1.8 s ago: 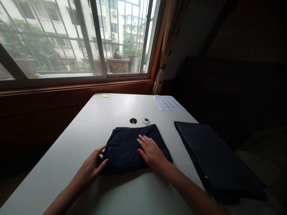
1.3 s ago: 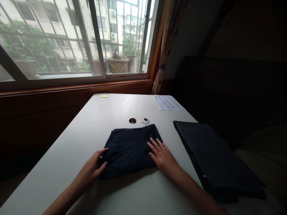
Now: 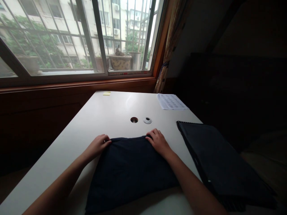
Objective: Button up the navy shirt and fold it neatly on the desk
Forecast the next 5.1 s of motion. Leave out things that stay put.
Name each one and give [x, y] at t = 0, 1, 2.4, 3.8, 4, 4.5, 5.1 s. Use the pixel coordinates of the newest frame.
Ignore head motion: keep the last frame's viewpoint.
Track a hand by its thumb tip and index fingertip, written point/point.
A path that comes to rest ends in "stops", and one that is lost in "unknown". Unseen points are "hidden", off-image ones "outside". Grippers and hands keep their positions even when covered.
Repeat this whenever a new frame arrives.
left hand: [112, 141]/[110, 144] [110, 138]/[111, 135] [121, 157]/[120, 143] [137, 169]/[142, 151] [129, 155]/[132, 141] unknown
right hand: [147, 137]/[147, 135] [150, 135]/[149, 135] [149, 146]/[151, 134] [155, 186]/[154, 163] [155, 187]/[153, 163] [151, 175]/[148, 155] [145, 145]/[144, 134]

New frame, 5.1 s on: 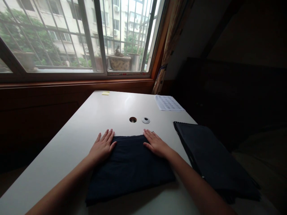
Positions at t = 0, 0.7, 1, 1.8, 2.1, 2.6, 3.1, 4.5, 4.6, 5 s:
folded navy shirt: [130, 165] [130, 165] [130, 165] [130, 165] [130, 165] [130, 165] [130, 165] [132, 163] [133, 163] [137, 159]
right hand: [144, 144]/[142, 133] [138, 166]/[137, 150] [142, 166]/[140, 150] [156, 167]/[154, 151] [156, 166]/[155, 151] [157, 165]/[155, 151] [157, 166]/[155, 151] [167, 170]/[166, 168] [167, 169]/[168, 171] [171, 149]/[171, 149]

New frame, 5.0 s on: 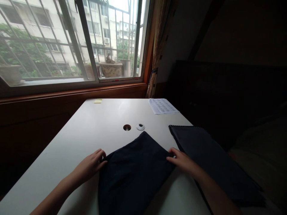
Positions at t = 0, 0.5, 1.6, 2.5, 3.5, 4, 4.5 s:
folded navy shirt: [133, 174] [134, 169] [148, 177] [182, 179] [217, 163] [220, 163] [220, 163]
left hand: [106, 160]/[106, 160] [101, 180]/[100, 182] [116, 184]/[119, 164] [142, 143]/[138, 143] [184, 132]/[169, 125] [209, 171]/[212, 162] [203, 148]/[203, 141]
right hand: [168, 158]/[168, 157] [152, 137]/[155, 130] [170, 178]/[165, 164] [205, 180]/[195, 160] [241, 156]/[232, 152] unknown

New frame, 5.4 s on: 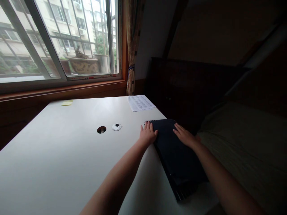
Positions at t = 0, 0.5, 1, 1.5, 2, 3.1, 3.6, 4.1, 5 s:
left hand: [158, 130]/[153, 123] [191, 163]/[181, 147] [183, 169]/[178, 150] [173, 209]/[178, 185] [119, 185]/[127, 168] [117, 183]/[123, 166] [117, 182]/[123, 166] unknown
right hand: [174, 131]/[174, 125] [187, 152]/[187, 140] [194, 156]/[194, 144] [182, 152]/[180, 139] [166, 166]/[164, 149] [143, 134]/[145, 125] [149, 128]/[148, 121] [169, 123]/[170, 120] [152, 129]/[151, 122]

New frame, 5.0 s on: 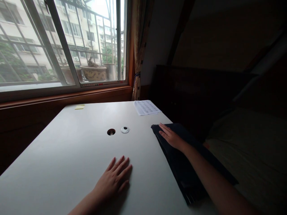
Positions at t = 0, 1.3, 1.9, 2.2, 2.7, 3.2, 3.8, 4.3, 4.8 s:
right hand: [160, 132]/[158, 126] [190, 150]/[188, 142] [178, 161]/[176, 147] [172, 172]/[171, 154] [181, 176]/[172, 161] [178, 166]/[176, 150] [165, 157]/[164, 142] [166, 154]/[160, 143] [154, 148]/[151, 137]

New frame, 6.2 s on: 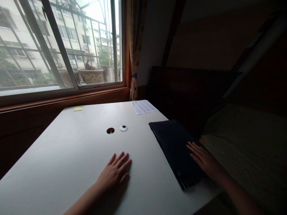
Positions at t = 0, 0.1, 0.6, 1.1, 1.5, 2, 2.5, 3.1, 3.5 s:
right hand: [190, 156]/[186, 145] [194, 158]/[191, 147] [168, 151]/[164, 139] [170, 168]/[162, 160] [141, 173]/[133, 158] [123, 176]/[118, 160] [125, 176]/[120, 160] [126, 173]/[121, 159] [129, 176]/[123, 161]

